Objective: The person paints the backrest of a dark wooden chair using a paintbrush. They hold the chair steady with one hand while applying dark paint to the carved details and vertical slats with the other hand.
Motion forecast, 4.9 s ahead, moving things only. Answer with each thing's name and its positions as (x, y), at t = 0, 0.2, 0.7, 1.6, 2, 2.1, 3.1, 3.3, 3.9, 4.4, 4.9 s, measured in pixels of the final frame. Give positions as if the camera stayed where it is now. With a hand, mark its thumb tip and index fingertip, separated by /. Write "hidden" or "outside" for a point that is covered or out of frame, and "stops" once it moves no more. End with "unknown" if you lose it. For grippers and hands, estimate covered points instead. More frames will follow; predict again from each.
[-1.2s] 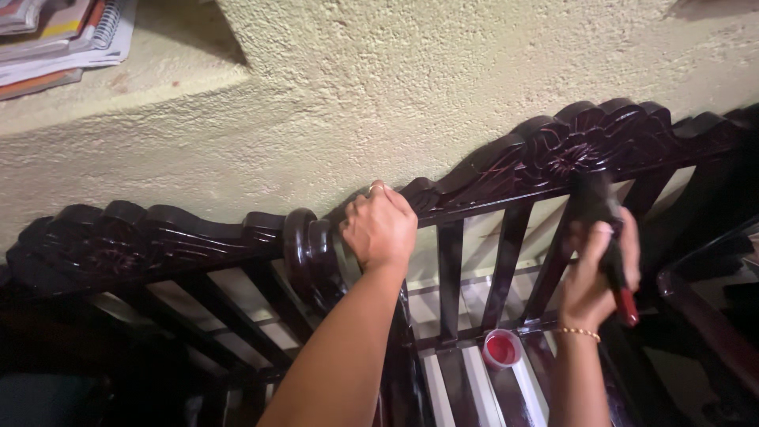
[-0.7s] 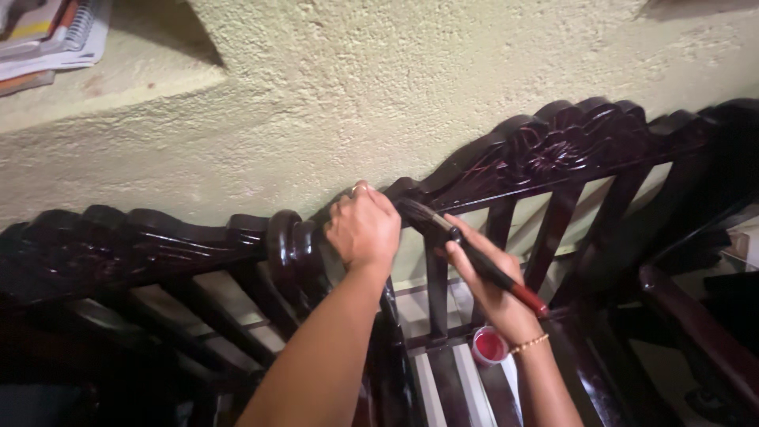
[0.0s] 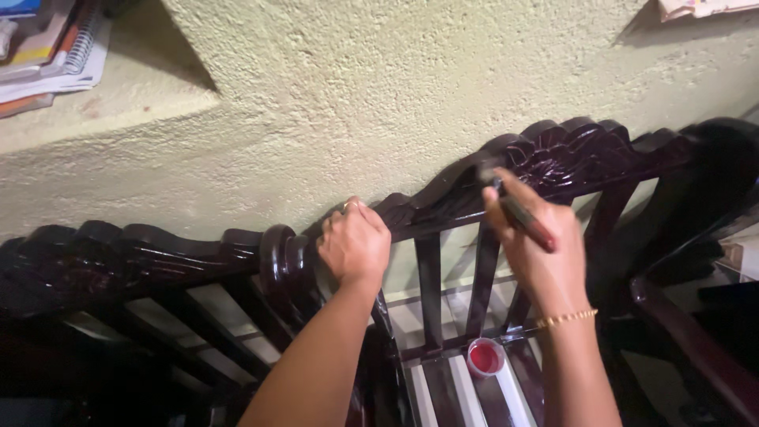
paintbrush with red-tipped black handle: (515, 209) (504, 188) (470, 187) (472, 207) (420, 194) (406, 194) (374, 196) (378, 186) (349, 198) (371, 171) (436, 152)
left hand: (363, 207)/(358, 206) (362, 206)/(358, 207) (363, 206)/(356, 201) (386, 199)/(368, 193) (401, 208)/(371, 172) (398, 214)/(376, 173) (392, 187)/(388, 181) (396, 179)/(391, 177) (352, 182)/(355, 184) (387, 158)/(388, 180) (442, 129)/(444, 143)
right hand: (489, 197)/(502, 176) (470, 182)/(469, 172) (447, 179)/(455, 173) (444, 198)/(454, 175) (400, 193)/(408, 179) (393, 198)/(401, 183) (605, 121)/(591, 174) (613, 127)/(614, 183) (618, 134)/(645, 158) stops

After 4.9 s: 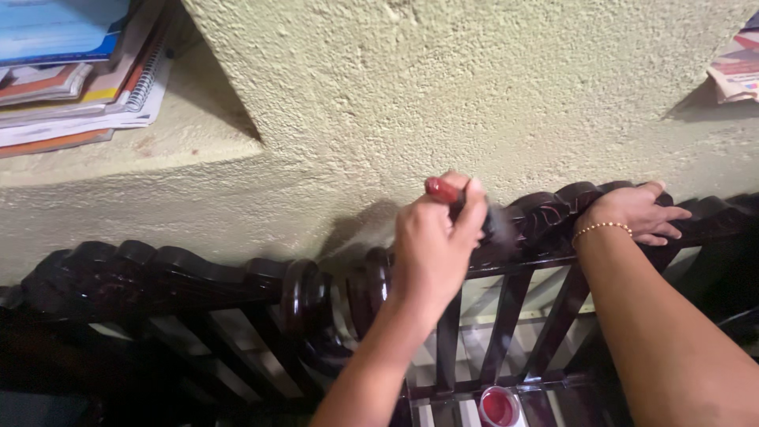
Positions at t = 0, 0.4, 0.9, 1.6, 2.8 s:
paintbrush with red-tipped black handle: (467, 209) (414, 221) (494, 185) (524, 232) (711, 234)
left hand: (476, 190)/(476, 200) (417, 191)/(420, 226) (521, 192)/(492, 191) (407, 218)/(388, 207) (395, 256)/(386, 242)
right hand: (662, 188)/(688, 217) (659, 189)/(686, 217) (600, 212)/(658, 185) (490, 234)/(490, 210) (682, 208)/(723, 169)

